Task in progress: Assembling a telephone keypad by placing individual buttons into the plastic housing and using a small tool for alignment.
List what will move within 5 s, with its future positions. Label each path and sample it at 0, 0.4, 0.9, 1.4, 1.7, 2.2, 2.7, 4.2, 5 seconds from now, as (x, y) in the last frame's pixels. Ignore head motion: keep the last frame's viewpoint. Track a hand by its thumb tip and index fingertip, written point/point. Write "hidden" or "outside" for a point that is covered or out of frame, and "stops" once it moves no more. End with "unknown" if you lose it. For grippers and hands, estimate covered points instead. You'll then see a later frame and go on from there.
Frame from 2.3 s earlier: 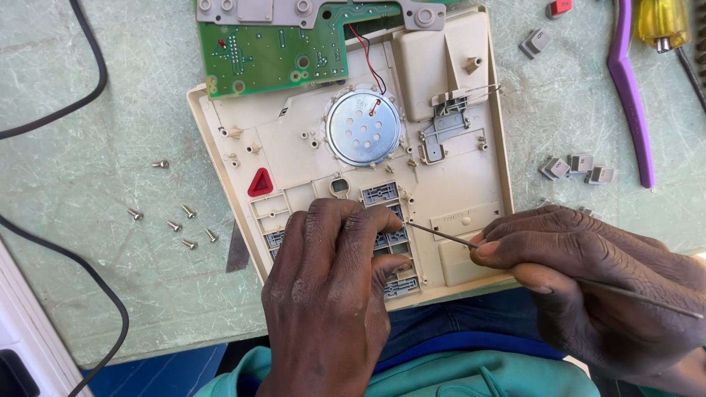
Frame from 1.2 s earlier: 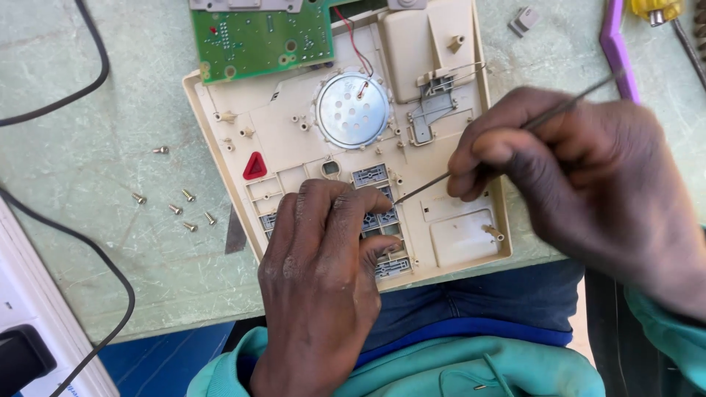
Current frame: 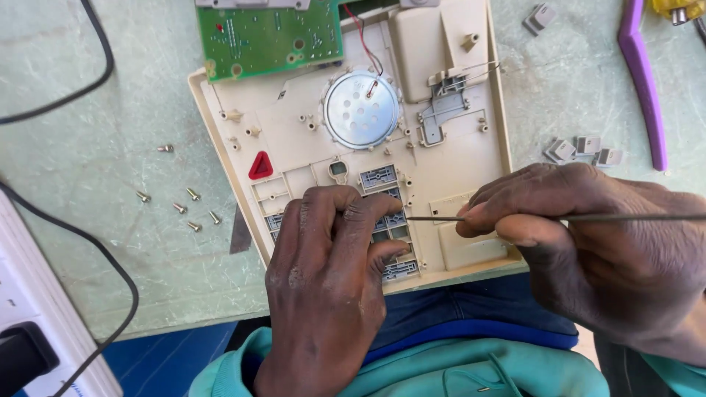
thin metal needle tool: (557, 218) (507, 281) (530, 200) (539, 224) (540, 233) (541, 231) (536, 248) (632, 265) (638, 211)
left hand: (395, 234)/(393, 199) (390, 227)/(383, 205) (385, 238)/(386, 207) (382, 222)/(390, 207) (375, 217)/(391, 220) (379, 216)/(394, 207) (375, 214)/(392, 226) (363, 247)/(386, 245) (376, 216)/(396, 222)
right hand: (517, 211)/(487, 203) (447, 307)/(435, 253) (521, 186)/(492, 201) (524, 223)/(493, 215) (528, 228)/(497, 223) (525, 230)/(495, 223) (519, 248)/(490, 233) (629, 259)/(560, 235) (678, 219)/(600, 198)

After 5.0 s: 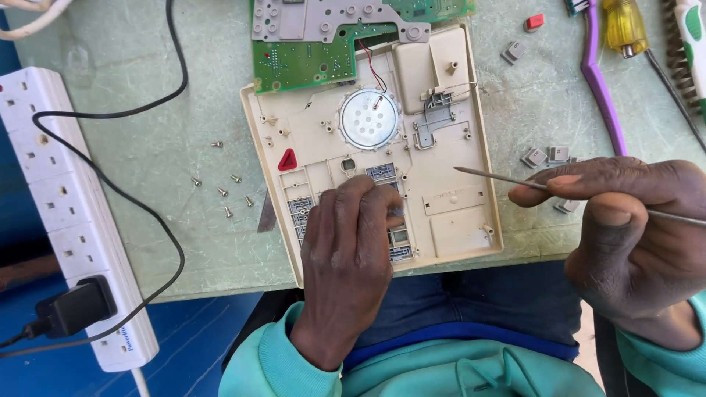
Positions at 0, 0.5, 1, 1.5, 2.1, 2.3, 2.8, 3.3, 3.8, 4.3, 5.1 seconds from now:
thin metal needle tool: (581, 196) (575, 197) (594, 224) (506, 259) (506, 273) (511, 267) (501, 275) (502, 274) (503, 247) (488, 243) (492, 257)
small gray keypad button: hidden (393, 204) (386, 231) (434, 275) (446, 286) (447, 283) (447, 284) (448, 283) (441, 268) (444, 273) (438, 280)
left hand: (377, 200)/(392, 205) (366, 219)/(389, 180) (391, 245)/(368, 227) (439, 291)/(423, 266) (449, 283)/(444, 273) (449, 278)/(440, 273) (455, 295)/(445, 271) (453, 284)/(444, 272) (436, 272)/(437, 255) (447, 292)/(437, 265) (453, 303)/(425, 272)
right hand: (603, 197)/(558, 189) (583, 194)/(555, 186) (594, 214)/(570, 270) (460, 283)/(444, 271) (447, 307)/(456, 293) (450, 311)/(452, 275) (445, 308)/(451, 280) (445, 307)/(451, 280) (461, 271)/(450, 255) (457, 269)/(449, 265) (452, 296)/(441, 269)

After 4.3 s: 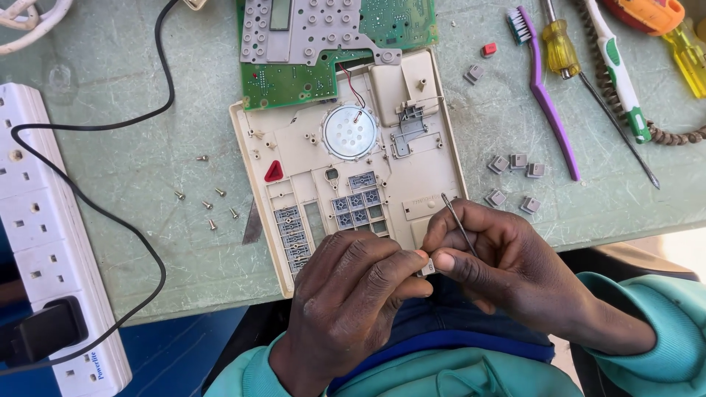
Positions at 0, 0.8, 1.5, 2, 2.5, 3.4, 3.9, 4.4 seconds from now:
thin metal needle tool: (466, 236) (470, 249) (473, 301) (549, 106) (515, 65) (463, 261) (436, 198) (408, 206)
small gray keypad button: (428, 266) (423, 273) (421, 294) (505, 115) (485, 129) stops
small gray keypad button: (473, 74) (473, 74) (473, 74) (473, 74) (476, 86) (391, 274) (394, 213) (371, 218)
left hand: (432, 280)/(421, 256) (438, 289)/(411, 263) (420, 297)/(418, 295) (416, 298)/(414, 271) (419, 302)/(401, 284) (376, 271)/(389, 248) (300, 246)/(315, 223) (298, 248)/(317, 227)
right hand: (439, 261)/(431, 260) (436, 288)/(424, 265) (429, 316)/(422, 284) (505, 127)/(506, 105) (470, 94)/(487, 72) (403, 294)/(398, 249) (396, 234)/(391, 194) (374, 236)/(368, 198)

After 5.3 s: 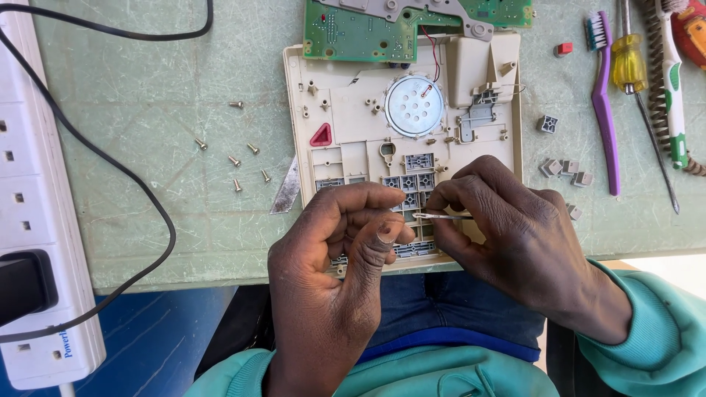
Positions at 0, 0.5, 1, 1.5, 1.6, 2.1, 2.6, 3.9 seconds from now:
thin metal needle tool: (466, 217) (484, 214) (466, 213) (458, 208) (466, 204) (488, 195) (496, 195) (588, 225)
beige telephone housing: (408, 150) (408, 150) (408, 150) (408, 150) (408, 150) (408, 150) (408, 150) (409, 170)
small gray keypad button: (426, 200) (428, 200) (428, 202) (427, 202) (427, 202) (426, 201) (434, 198) (525, 231)
left hand: (390, 217)/(399, 198) (388, 213)/(398, 198) (362, 199)/(362, 179) (364, 200)/(367, 179) (364, 198)/(368, 181) (373, 199)/(377, 182) (415, 225)/(425, 227) (330, 289)/(315, 242)
right hand: (439, 212)/(437, 206) (450, 215)/(439, 189) (427, 214)/(430, 187) (439, 215)/(419, 192) (433, 209)/(421, 193) (432, 207)/(425, 187) (434, 212)/(432, 189) (531, 248)/(531, 219)

